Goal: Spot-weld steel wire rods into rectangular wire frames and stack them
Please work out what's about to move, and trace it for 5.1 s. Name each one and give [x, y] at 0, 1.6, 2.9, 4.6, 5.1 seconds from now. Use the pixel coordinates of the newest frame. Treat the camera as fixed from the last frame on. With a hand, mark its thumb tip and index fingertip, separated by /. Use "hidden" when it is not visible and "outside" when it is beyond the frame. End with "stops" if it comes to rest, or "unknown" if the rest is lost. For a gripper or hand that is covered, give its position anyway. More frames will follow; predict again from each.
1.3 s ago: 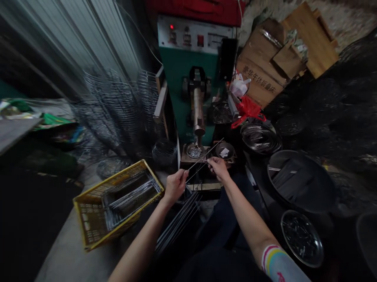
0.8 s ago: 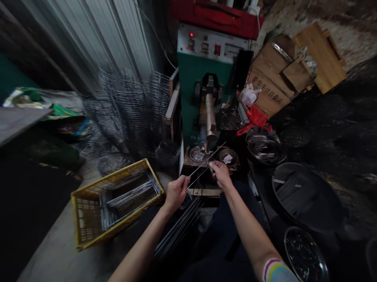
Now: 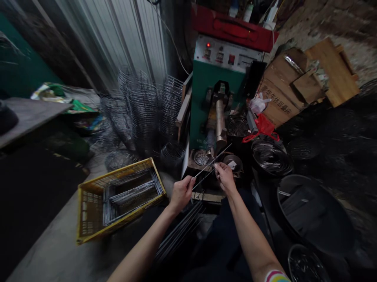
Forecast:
rectangular wire frame: [209, 166] [209, 170] [119, 201] [122, 197] [126, 197]
left hand: [194, 179]/[193, 187] [199, 167]/[197, 174] [104, 222]/[105, 228] [146, 196]/[145, 198] unknown
right hand: [215, 164]/[217, 169] [220, 157]/[221, 163] [230, 210]/[230, 207] unknown

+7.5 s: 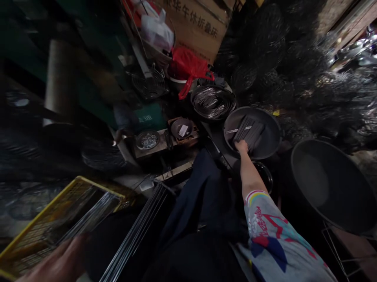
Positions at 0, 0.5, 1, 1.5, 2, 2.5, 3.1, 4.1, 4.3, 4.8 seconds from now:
rectangular wire frame: hidden hidden [104, 253] [82, 253] [113, 226] [127, 218] [142, 211] [142, 208] [138, 208] [133, 209]
straight steel rod: hidden hidden [209, 159] [193, 158] [169, 191] [149, 213] [139, 212] [130, 217] [141, 205] [138, 202]
right hand: [236, 142]/[239, 141] [237, 141]/[239, 140] [210, 175]/[213, 157] [198, 197]/[199, 165] [192, 242]/[175, 212] [174, 261]/[148, 236] [167, 258]/[142, 234] [155, 267]/[129, 242] [168, 245]/[142, 226] [170, 242]/[140, 227]

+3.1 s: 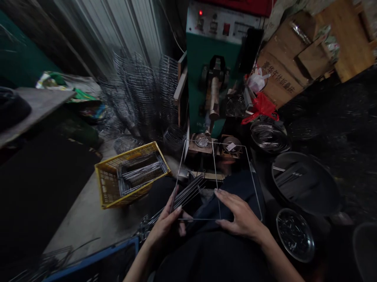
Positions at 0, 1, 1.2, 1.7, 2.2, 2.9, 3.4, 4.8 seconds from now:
rectangular wire frame: [216, 179] [217, 178] [213, 177] [212, 175] [213, 171] [208, 133] [203, 118] [212, 184]
straight steel rod: [216, 179] [210, 178] [215, 176] [215, 173] [214, 170] [208, 132] [204, 117] [215, 188]
left hand: [183, 206]/[175, 190] [183, 205]/[176, 189] [181, 206]/[173, 188] [180, 205]/[172, 189] [181, 202]/[173, 185] [184, 153]/[176, 142] [184, 132]/[176, 125] [155, 149]/[175, 155]
right hand: [221, 222]/[216, 192] [212, 222]/[208, 192] [220, 216]/[214, 189] [222, 215]/[213, 189] [222, 212]/[213, 186] [213, 158]/[215, 143] [214, 135]/[217, 128] [262, 202]/[256, 200]

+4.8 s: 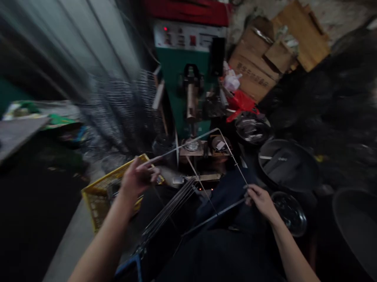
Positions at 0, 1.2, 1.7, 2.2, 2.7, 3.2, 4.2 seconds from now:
rectangular wire frame: [199, 182] hidden [194, 149] [187, 148] [186, 144] [188, 140] [185, 144]
straight steel rod: [202, 185] hidden [195, 150] [188, 149] [187, 144] [188, 141] [185, 144]
right hand: [246, 188]/[243, 188] [275, 192]/[276, 195] [226, 152]/[227, 155] [191, 147]/[193, 151] [190, 143]/[192, 147] [191, 139]/[194, 143] [191, 137]/[194, 141]

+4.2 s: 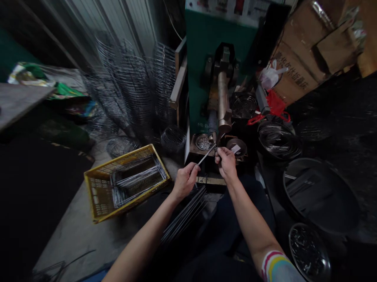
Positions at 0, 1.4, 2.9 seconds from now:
straight steel rod: [209, 156] [210, 166] hidden
left hand: [198, 167]/[199, 173] [203, 158]/[204, 164] [111, 231]/[110, 230]
right hand: [218, 148]/[219, 153] [225, 145]/[223, 151] [237, 189]/[240, 186]

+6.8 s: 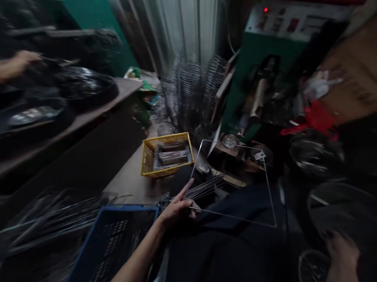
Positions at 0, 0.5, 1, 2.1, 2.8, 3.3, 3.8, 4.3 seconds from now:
rectangular wire frame: [232, 182] [225, 183] [227, 184] [232, 180] [237, 184] [236, 184] [239, 182] [240, 176]
straight steel rod: hidden hidden [299, 190] [283, 188] [246, 184] [258, 188] [240, 180] [242, 175]
left hand: [193, 201]/[190, 182] [182, 212]/[179, 190] [192, 208]/[188, 187] [200, 203]/[196, 182] [201, 205]/[196, 183] [202, 205]/[201, 184] [201, 203]/[197, 181] [203, 198]/[199, 177]

